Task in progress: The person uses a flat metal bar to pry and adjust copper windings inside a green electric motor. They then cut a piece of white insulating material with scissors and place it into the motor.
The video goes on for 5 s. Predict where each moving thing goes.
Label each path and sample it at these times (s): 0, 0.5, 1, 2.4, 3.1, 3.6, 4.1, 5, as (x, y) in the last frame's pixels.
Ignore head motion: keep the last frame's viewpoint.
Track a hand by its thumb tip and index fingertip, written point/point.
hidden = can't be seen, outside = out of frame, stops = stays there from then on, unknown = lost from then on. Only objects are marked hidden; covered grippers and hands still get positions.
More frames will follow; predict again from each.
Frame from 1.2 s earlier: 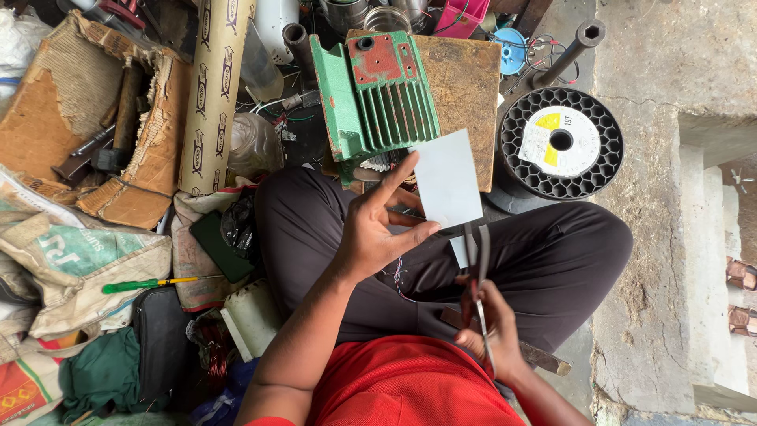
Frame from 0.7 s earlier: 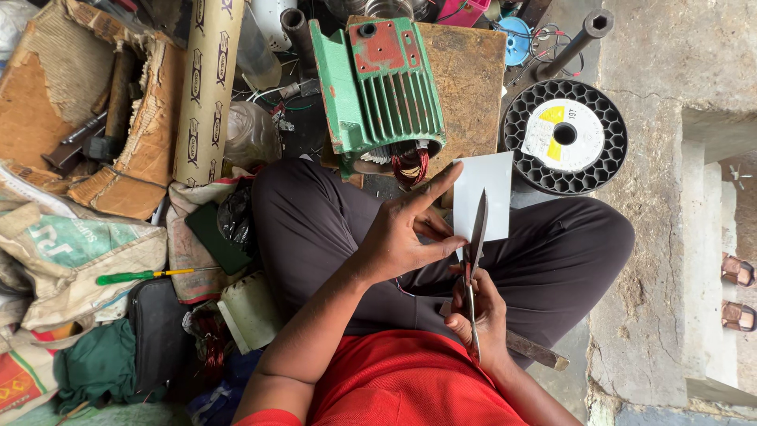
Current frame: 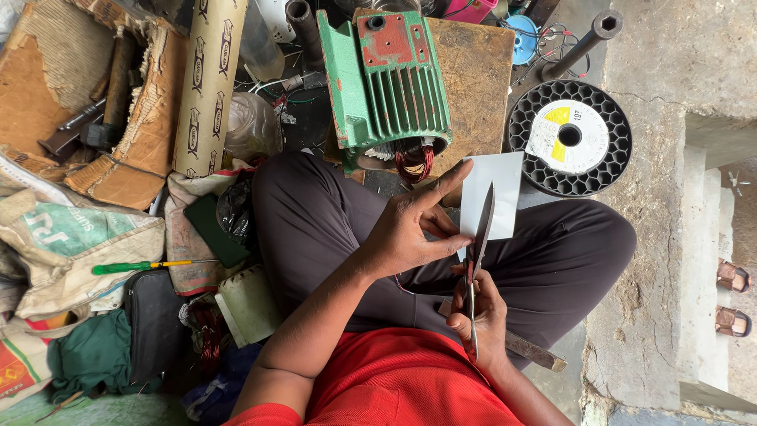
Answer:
large metal scissors: (474, 263) (475, 261) (481, 260) (499, 241) (497, 253) (482, 250) stops
white insulating sheet: (492, 196) (498, 206) (503, 218) (472, 249) (472, 249) (472, 249) (472, 249) hidden
narrow white insulating strip: hidden hidden hidden (489, 251) (455, 246) (436, 264) (436, 263) (423, 228)
left hand: (467, 246)/(465, 163) (470, 254)/(475, 173) (471, 266)/(479, 180) (479, 294)/(494, 208) (465, 256)/(462, 200) (454, 230)/(456, 218) (453, 230)/(454, 219) (450, 245)/(437, 199)
right hand: (449, 322)/(453, 271) (451, 320)/(456, 273) (457, 319)/(458, 279) (474, 312)/(465, 268) (459, 297)/(488, 257) (440, 293)/(494, 250) (445, 296)/(498, 250) (463, 308)/(504, 248)

